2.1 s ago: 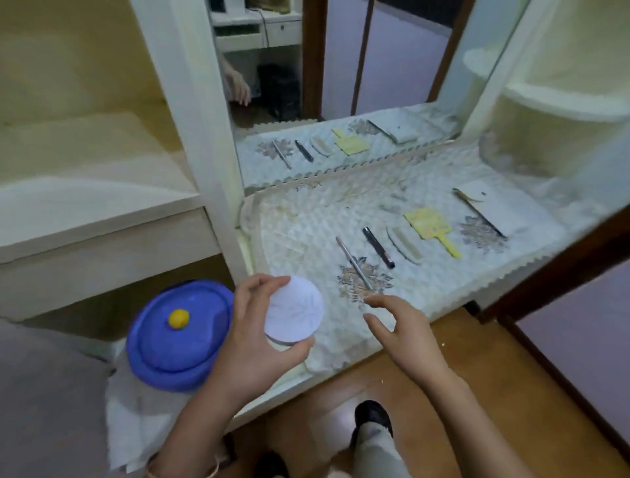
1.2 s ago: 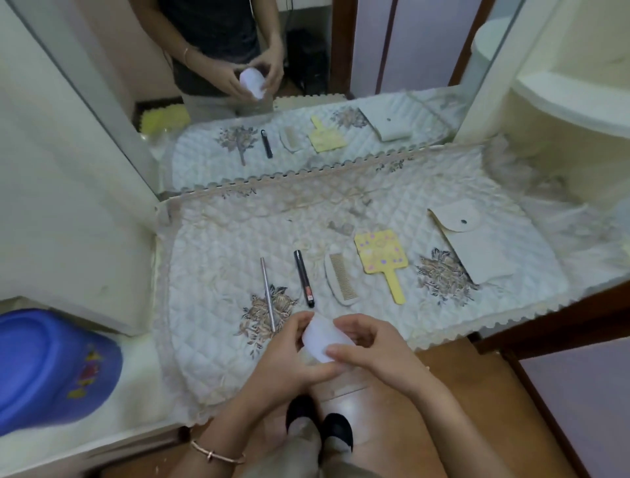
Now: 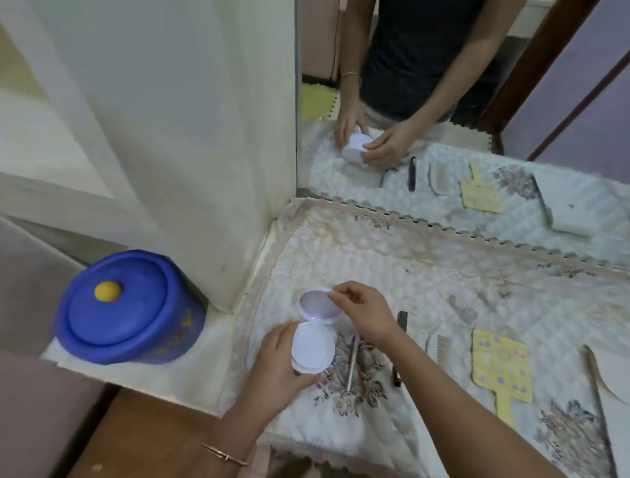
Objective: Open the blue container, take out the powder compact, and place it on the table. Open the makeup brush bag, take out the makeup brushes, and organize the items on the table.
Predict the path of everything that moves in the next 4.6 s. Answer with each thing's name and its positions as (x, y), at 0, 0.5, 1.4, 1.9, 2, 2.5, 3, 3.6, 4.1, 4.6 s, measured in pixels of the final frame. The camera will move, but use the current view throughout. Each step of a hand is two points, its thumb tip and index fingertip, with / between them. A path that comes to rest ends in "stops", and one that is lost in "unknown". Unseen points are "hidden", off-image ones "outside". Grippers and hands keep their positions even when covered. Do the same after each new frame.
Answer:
thin silver-pink lip brush: (352, 363) (352, 363) (385, 334) (435, 405) (442, 372) (390, 364) (384, 347) stops
small metallic pink cap: hidden hidden (376, 300) (390, 273) (398, 285) (377, 352) stops
black makeup pencil: (400, 345) (400, 345) (400, 345) (400, 345) (400, 345) (400, 345) (401, 346) (467, 375) (430, 382) (422, 373)
short black pencil cap: hidden hidden hidden hidden hidden hidden hidden (411, 278) (411, 347) (402, 356)
left hand: (324, 372)/(301, 320) (336, 368)/(306, 317) (375, 303)/(381, 290) (390, 261)/(396, 266) (402, 272)/(404, 276) (373, 333)/(372, 336) (381, 317)/(380, 305) (407, 268)/(410, 263) (413, 346)/(410, 347) (412, 353)/(404, 344)
right hand: (330, 290)/(327, 294) (328, 277)/(330, 284) (378, 336)/(377, 331) (425, 371)/(427, 377) (440, 365)/(444, 367) (393, 338)/(395, 331) (401, 341)/(403, 331) (460, 372)/(470, 369) (429, 373)/(430, 373) (423, 362)/(426, 357)

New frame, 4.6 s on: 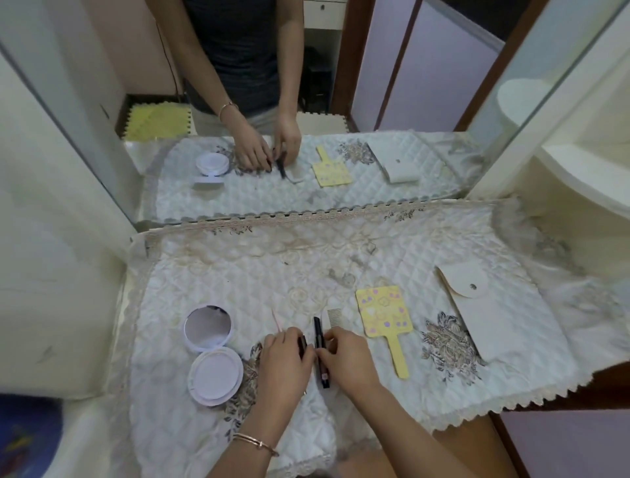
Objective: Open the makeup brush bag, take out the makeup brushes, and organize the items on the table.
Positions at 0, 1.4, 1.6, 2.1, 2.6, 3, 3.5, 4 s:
white makeup brush bag: (479, 309) (502, 305) (508, 314) (563, 326) (601, 345) (608, 363) (525, 406) (494, 418)
bunch of silver makeup brushes: hidden hidden (479, 274) (533, 286) (558, 295) (561, 311) (488, 307) (462, 334)
left hand: (308, 339)/(301, 334) (501, 307)/(439, 286) (486, 303)/(451, 283) (537, 309)/(526, 297) (564, 314)/(562, 316) (561, 332)/(567, 328) (483, 374)/(486, 378) (455, 389)/(447, 385)
right hand: (319, 343)/(322, 336) (491, 284)/(478, 290) (494, 259)/(483, 269) (533, 228)/(527, 233) (553, 303)/(566, 288) (547, 312)/(570, 306) (479, 260)/(493, 256) (435, 286)/(424, 276)

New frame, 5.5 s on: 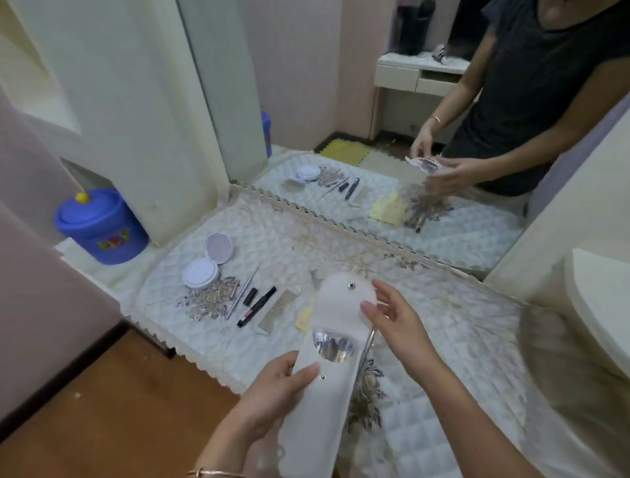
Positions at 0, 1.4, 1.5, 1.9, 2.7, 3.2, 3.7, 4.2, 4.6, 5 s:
yellow hand mirror: (304, 318) (304, 318) (304, 318) (304, 318) (304, 318) (304, 318) (304, 318) (304, 318) (304, 318) (324, 319)
white makeup brush bag: (319, 399) (404, 389) (402, 388) (391, 388) (396, 380) (396, 380) (396, 380) (393, 389) (399, 390) (401, 389)
bunch of silver makeup brushes: (367, 350) (360, 362) (358, 361) (360, 365) (354, 365) (353, 370) (357, 367) (365, 365) (363, 371) (358, 374)
left hand: (321, 367)/(325, 367) (354, 374)/(360, 350) (354, 382)/(362, 360) (360, 382)/(364, 368) (350, 360)/(353, 352) (340, 385)/(351, 369) (347, 370)/(347, 365) (367, 387)/(365, 377) (370, 400)/(378, 356) (315, 349)/(315, 344)
right hand: (361, 303)/(367, 280) (420, 367)/(439, 352) (413, 372)/(433, 356) (395, 374)/(423, 362) (350, 378)/(356, 366) (346, 389)/(350, 378) (347, 389)/(352, 375) (373, 384)/(406, 359) (377, 389)/(411, 363) (376, 383)/(406, 356)

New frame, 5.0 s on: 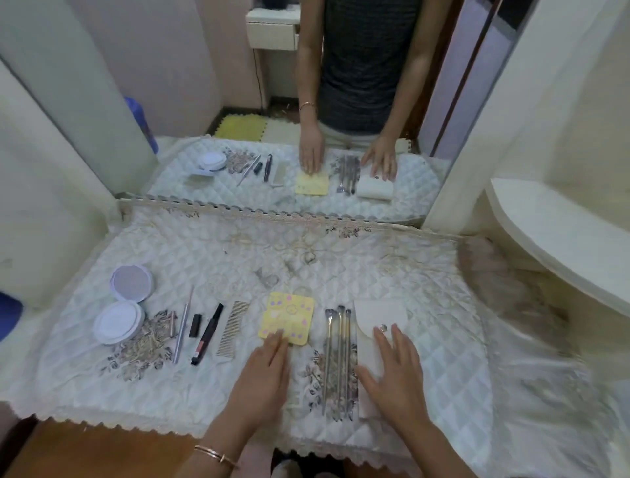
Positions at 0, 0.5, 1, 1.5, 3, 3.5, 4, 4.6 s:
thin silver-pink lip brush: (183, 326) (183, 326) (183, 326) (183, 326) (183, 326) (183, 326) (183, 326) (210, 327)
black makeup pencil: (208, 334) (208, 334) (208, 334) (208, 334) (234, 323) (228, 339) stops
short black pencil cap: (195, 325) (195, 325) (195, 325) (195, 325) (195, 325) (195, 325) (196, 334) (227, 341)
white comb: (231, 330) (231, 330) (231, 330) (231, 330) (254, 325) (251, 328) (242, 322) (242, 322)
yellow hand mirror: (286, 318) (302, 330) stops
left hand: (289, 355)/(285, 347) (305, 386)/(307, 369) (312, 371)/(305, 325) (305, 364)/(302, 328) (240, 338)/(250, 319) (232, 336)/(241, 315) (172, 328)/(173, 313) (206, 330)/(203, 332)
right hand: (361, 365)/(377, 324) (357, 366)/(375, 326) (356, 364)/(378, 325) (354, 364)/(378, 328) (239, 367)/(253, 347) (243, 358)/(257, 345) (188, 361)/(192, 333) (224, 355)/(232, 332)

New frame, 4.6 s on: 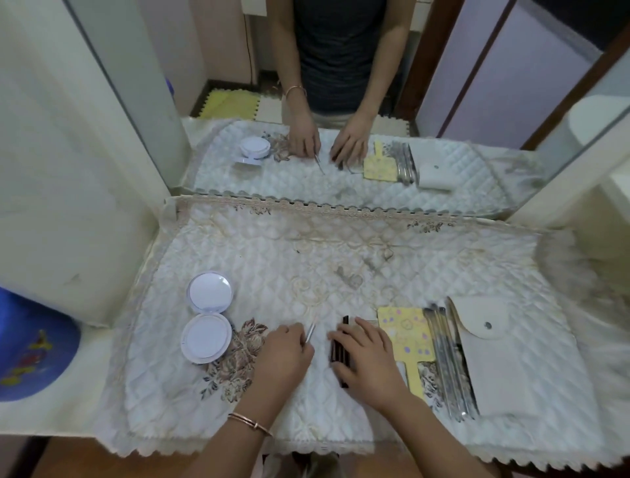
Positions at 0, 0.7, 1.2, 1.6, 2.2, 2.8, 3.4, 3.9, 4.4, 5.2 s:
white round powder compact: (207, 336) (207, 336) (207, 336) (207, 336) (207, 336) (207, 336) (207, 336) (207, 336) (210, 335) (311, 359)
thin silver-pink lip brush: (309, 335) (320, 361) (331, 360) (333, 363) (332, 363) (334, 361) (332, 350) (332, 356) stops
left hand: (308, 339)/(301, 341) (310, 337)/(316, 330) (336, 353)/(330, 346) (341, 354)/(334, 322) (355, 370)/(338, 320) (335, 361)/(329, 331) (348, 360)/(334, 320) (327, 368)/(329, 344) (223, 360)/(212, 324) (327, 382)/(309, 342)
right hand: (334, 365)/(331, 339) (338, 363)/(345, 339) (344, 367)/(353, 338) (359, 367)/(364, 343) (354, 365)/(345, 348) (346, 362)/(345, 337) (353, 363)/(359, 339) (344, 360)/(350, 338) (330, 376)/(352, 356) (359, 369)/(362, 359)

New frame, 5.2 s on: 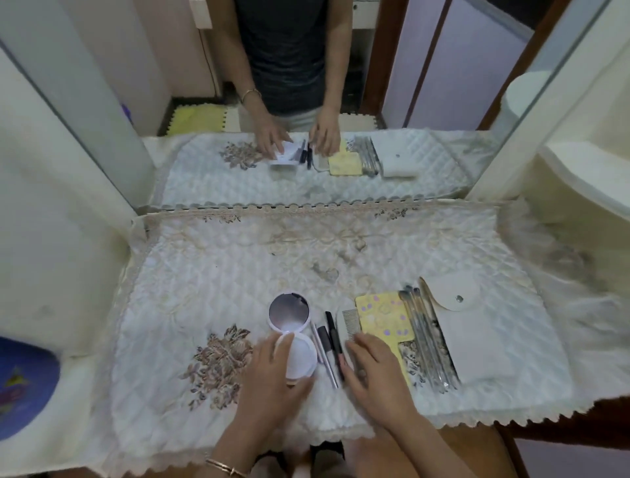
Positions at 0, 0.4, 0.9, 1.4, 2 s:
left hand: (311, 375)/(292, 339) (314, 373)/(292, 340) (329, 377)/(318, 325) (330, 377)/(319, 328) (318, 374)/(310, 328)
right hand: (341, 357)/(345, 348) (341, 373)/(341, 354) (336, 375)/(337, 355) (341, 380)/(344, 357) (359, 366)/(356, 338)

